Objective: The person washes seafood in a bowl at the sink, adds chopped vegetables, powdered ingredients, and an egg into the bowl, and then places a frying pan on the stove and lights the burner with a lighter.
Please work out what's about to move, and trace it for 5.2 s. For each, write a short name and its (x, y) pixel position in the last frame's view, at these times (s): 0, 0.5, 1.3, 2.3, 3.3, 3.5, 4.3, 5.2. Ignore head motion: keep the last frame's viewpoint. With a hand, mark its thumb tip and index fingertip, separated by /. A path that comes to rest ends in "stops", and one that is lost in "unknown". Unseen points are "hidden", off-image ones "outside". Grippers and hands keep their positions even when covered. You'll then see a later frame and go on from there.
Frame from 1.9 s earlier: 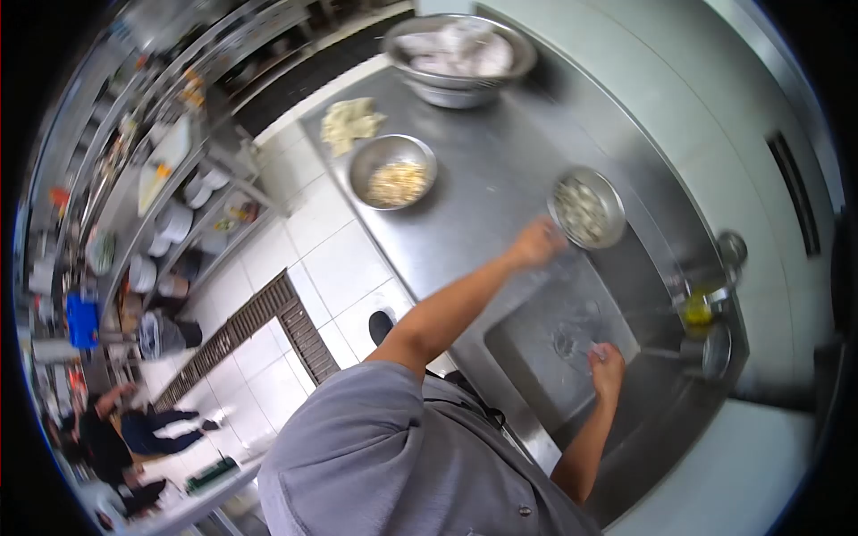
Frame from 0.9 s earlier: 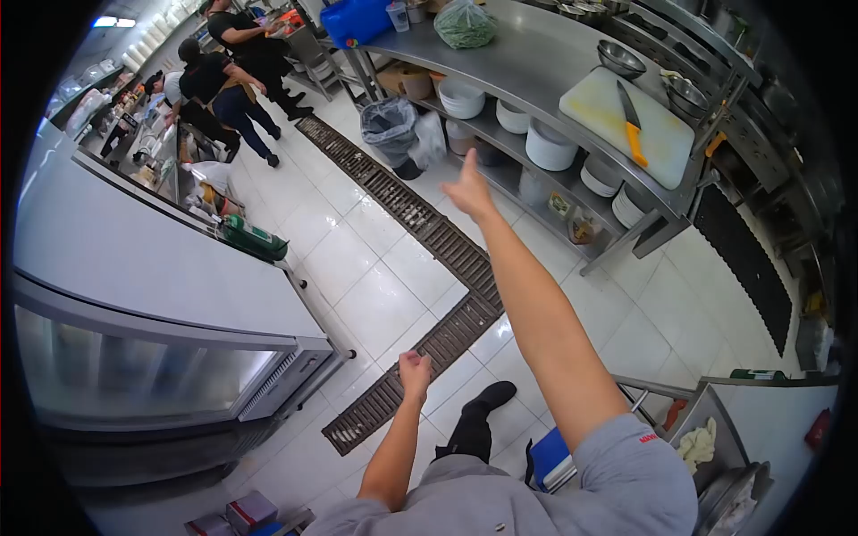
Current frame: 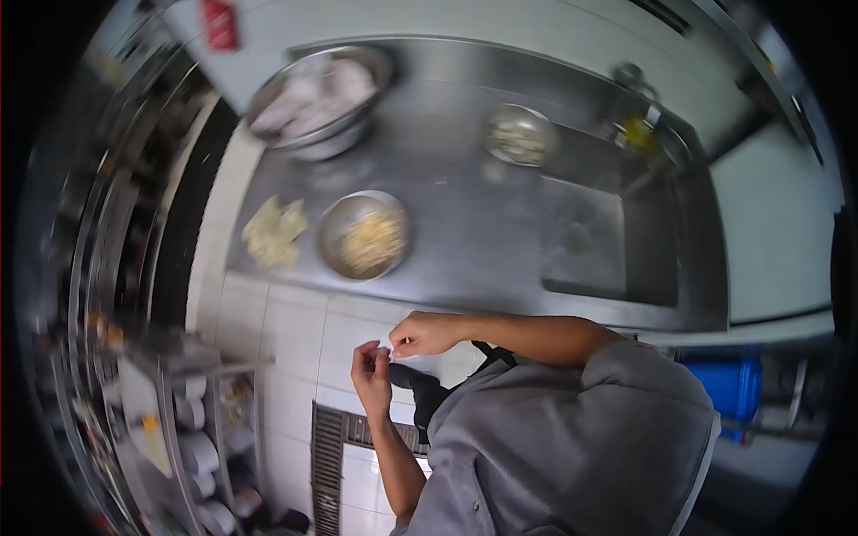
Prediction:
steel mixing bowl: (520, 135) (522, 134) (621, 185) (606, 192) (644, 223) (631, 218) (514, 156) (610, 197)
pile of gray shucked oysters: (517, 139) (521, 139) (617, 190) (603, 199) (640, 230) (627, 222) (501, 161) (603, 206)
left hand: (384, 350)/(379, 344) (515, 155)/(506, 152) (605, 196)/(602, 190) (588, 212)/(584, 202) (634, 146)/(629, 140) (609, 171)/(601, 153) (354, 267)/(351, 272) (367, 269)/(353, 266)
right hand: (398, 356)/(406, 352) (651, 249)/(649, 252) (624, 175)/(615, 163) (615, 136)/(615, 138) (657, 246)/(656, 246) (648, 236)/(647, 236) (535, 180)/(531, 176) (608, 227)/(619, 229)

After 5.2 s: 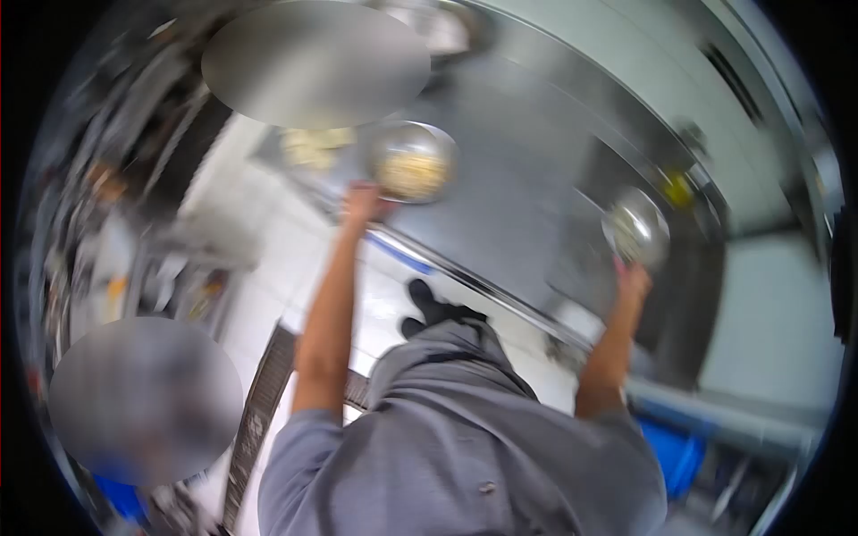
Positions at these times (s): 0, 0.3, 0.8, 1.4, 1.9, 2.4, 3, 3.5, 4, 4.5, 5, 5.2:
steel mixing bowl: (635, 230) (614, 204) (528, 127) (266, 114) (213, 219) (75, 262) (76, 288) stops
steel mixing bowl: (410, 162) (403, 161) (428, 152) (305, 173) (173, 301) (120, 404) (122, 427) (99, 400) (97, 402) (84, 380) (77, 369) (74, 368)
pile of gray shucked oysters: (625, 237) (608, 209) (532, 135) (304, 181) (175, 305) (126, 402) (126, 424) (102, 398) (100, 400) (88, 379) (80, 368) (76, 368)
left hand: (394, 201)/(381, 193) (380, 182)/(372, 175) (398, 171)/(384, 162) (279, 201)/(273, 205) (172, 333)/(168, 335) (135, 425)/(133, 425) (134, 447)/(134, 450) (109, 421)/(107, 422) (107, 421)/(106, 422) (93, 401)/(92, 402) (86, 391)/(85, 390) (82, 389)/(81, 389)
right hand: (623, 257)/(631, 263) (628, 226)/(626, 228) (558, 163)/(560, 155) (345, 108)/(328, 77) (243, 222)/(245, 210) (84, 259)/(85, 259) (77, 312)/(78, 313) unknown

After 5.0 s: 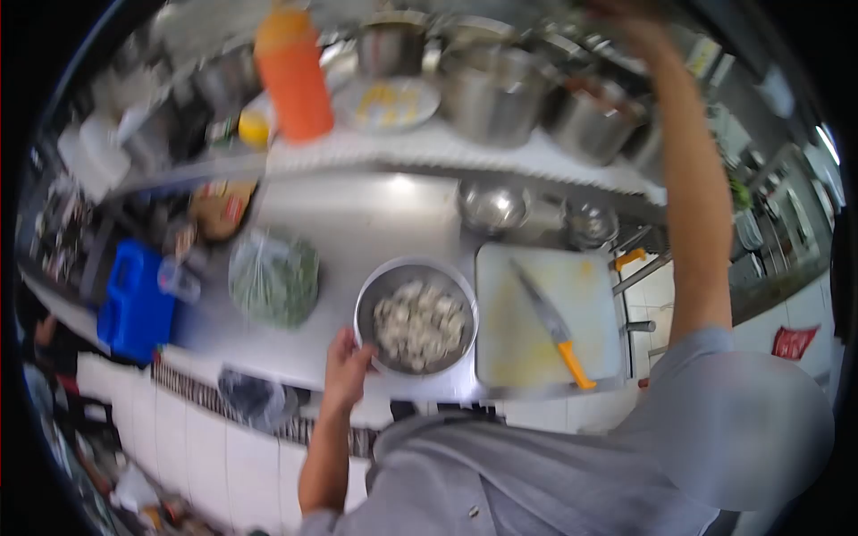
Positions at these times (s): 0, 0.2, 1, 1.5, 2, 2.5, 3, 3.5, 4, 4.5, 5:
steel mixing bowl: (416, 318) (421, 316) (436, 318) (416, 320) (408, 318) (413, 322) (410, 340) (320, 413) (213, 447) (140, 453) (101, 428)
pile of gray shucked oysters: (418, 324) (423, 323) (438, 327) (416, 327) (412, 323) (415, 329) (414, 347) (323, 423) (212, 454) (142, 458) (102, 431)
pinch of chopped green vegetables: (541, 101) (524, 149) (440, 309) (418, 311) (410, 309) (412, 314) (412, 329) (315, 403) (205, 440) hidden hidden
shallow steel bowl with white contents: hidden hidden (618, 52) (586, 15) (551, 37) (551, 37) (551, 37) hidden hidden hidden hidden
handful of carrot strips: hidden hidden hidden hidden hidden hidden (627, 56) (309, 422) (202, 454) (129, 454) (99, 426)
left hand: (373, 348)/(368, 340) (378, 345)/(373, 337) (391, 345)/(384, 335) (377, 353)/(368, 346) (374, 353)/(364, 348) (381, 360)/(372, 355) (381, 376)/(373, 368) (312, 435)/(304, 431) (210, 471)/(203, 469) (147, 474)/(145, 477) (105, 446)/(104, 448)
right hand: (578, 11)/(575, 4) (518, 167)/(510, 141) (643, 81)/(643, 64) (609, 50)/(606, 39) (617, 81)/(608, 79) (604, 78)/(595, 77) (631, 50)/(628, 47) (339, 390)/(322, 391) (206, 460)/(190, 455) (125, 449)/(120, 453) (90, 412)/(88, 415)

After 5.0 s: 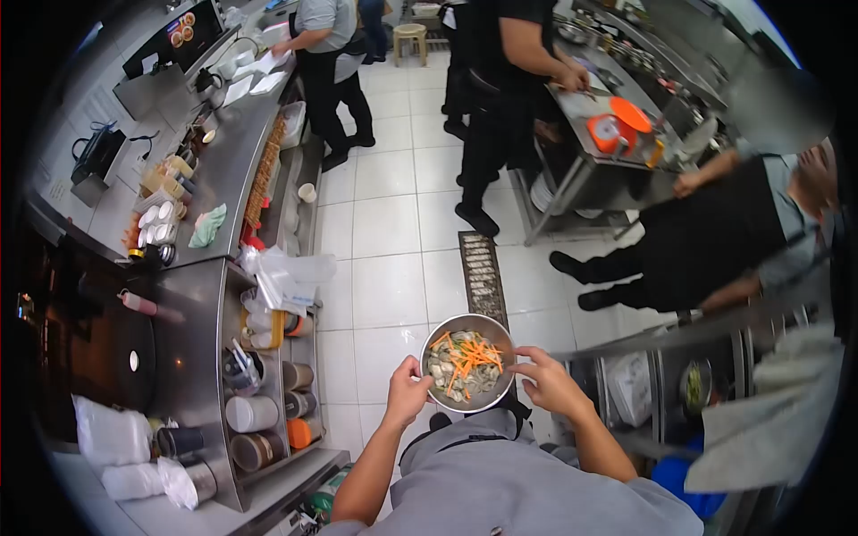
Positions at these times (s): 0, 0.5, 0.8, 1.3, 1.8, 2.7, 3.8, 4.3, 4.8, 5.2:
steel mixing bowl: (468, 362) (388, 165) (382, 95) (401, 39) (390, 18) outside (550, 3) (578, 5) (592, 11) (596, 12)
pile of gray shucked oysters: (464, 368) (387, 167) (381, 97) (400, 40) (389, 19) outside (549, 3) (577, 5) (593, 12) (596, 12)
handful of carrot strips: (471, 354) (392, 159) (384, 92) (403, 38) (391, 18) outside (551, 3) (579, 6) (593, 13) (597, 13)
left hand: (430, 378)/(421, 375) (363, 177)/(357, 175) (363, 102)/(358, 100) (388, 43)/(386, 42) (380, 20)/(379, 19) outside (550, 0)/(551, 1) (579, 2)/(580, 2) (592, 6)/(593, 6) (595, 7)/(596, 7)
right hand: (525, 375)/(511, 366) (417, 113)/(408, 107) (398, 58)/(393, 56) (405, 10)/(404, 10) (419, 14)/(420, 14) outside outside (598, 12)/(599, 14) (630, 44)/(632, 46) (630, 43)/(631, 45)

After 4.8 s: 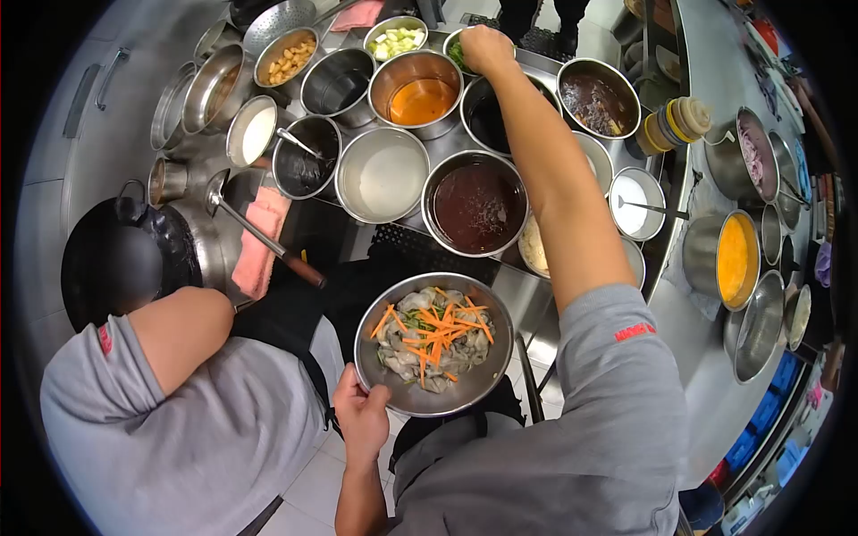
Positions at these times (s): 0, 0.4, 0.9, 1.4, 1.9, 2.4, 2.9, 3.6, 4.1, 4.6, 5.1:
steel mixing bowl: (433, 344) (440, 312) (454, 244) (598, 224) (590, 288) (598, 298) (595, 458) outside (654, 535) (723, 489) (774, 434)
pile of gray shucked oysters: (432, 340) (442, 312) (458, 253) (602, 235) (590, 293) (597, 309) (580, 465) outside (654, 535) (718, 493) (773, 435)
handful of carrot strips: (440, 328) (446, 295) (458, 227) (609, 215) (603, 273) (609, 289) (598, 455) (649, 520) (660, 533) (732, 480) (777, 431)
handful of green vegetable strips: (463, 54) (481, 48) (527, 29) (596, 230) (583, 292) (595, 301) (574, 464) outside (649, 535) (716, 493) (769, 437)
handful of red onion slices: hidden hidden hidden hidden (744, 152) (775, 173) (613, 438) (649, 513) (655, 530) (728, 478) (773, 429)
left hand: (383, 389)/(377, 384) (385, 363)/(378, 361) (400, 298)/(394, 292) (524, 268)/(530, 241) (518, 328)/(524, 308) (524, 337)/(524, 330) (539, 460)/(535, 459) outside (656, 530)/(657, 532) (724, 488)/(726, 488) (772, 434)/(774, 432)
right hand: (474, 50)/(472, 44) (480, 49)/(485, 42) (522, 34)/(525, 45) (768, 150)/(765, 135) (755, 151)/(754, 143) (785, 170)/(787, 161) (649, 499)/(661, 481) outside outside (734, 515)/(738, 511) (772, 463)/(772, 461)

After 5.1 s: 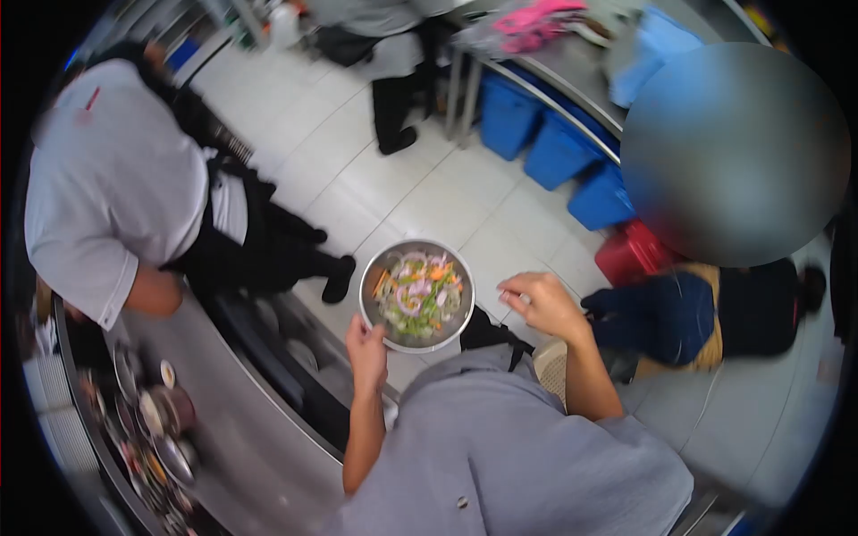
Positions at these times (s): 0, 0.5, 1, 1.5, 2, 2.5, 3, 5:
steel mixing bowl: (417, 295) (316, 138) (234, 62) (214, 46) (204, 35) (180, 41) (164, 46) (107, 98)
pile of gray shucked oysters: (418, 297) (316, 141) (232, 64) (214, 46) (205, 34) (181, 41) (165, 46) (107, 97)
handful of carrot strips: (417, 280) (306, 136) (237, 73) (208, 48) (204, 34) (179, 41) (163, 47) (106, 99)
handful of green vegetable strips: (416, 314) (319, 149) (238, 65) (215, 47) (206, 34) (182, 40) (166, 45) (109, 95)
handful of red onion slices: (420, 283) (318, 139) (240, 64) (215, 50) (205, 39) (181, 44) (165, 48) (107, 100)
left hand: (383, 330)/(378, 325) (302, 170)/(294, 171) (225, 76)/(221, 76) (204, 55)/(202, 55) (196, 41)/(196, 42) (183, 35)/(182, 36) (163, 49)/(162, 49) (109, 95)/(108, 96)
right hand: (505, 298)/(503, 291) (306, 79)/(295, 76) (208, 6)/(204, 7) (200, 10)/(201, 9) (182, 2)/(183, 2) (177, 9)/(177, 10) (221, 26)/(222, 25) (136, 86)/(137, 86)

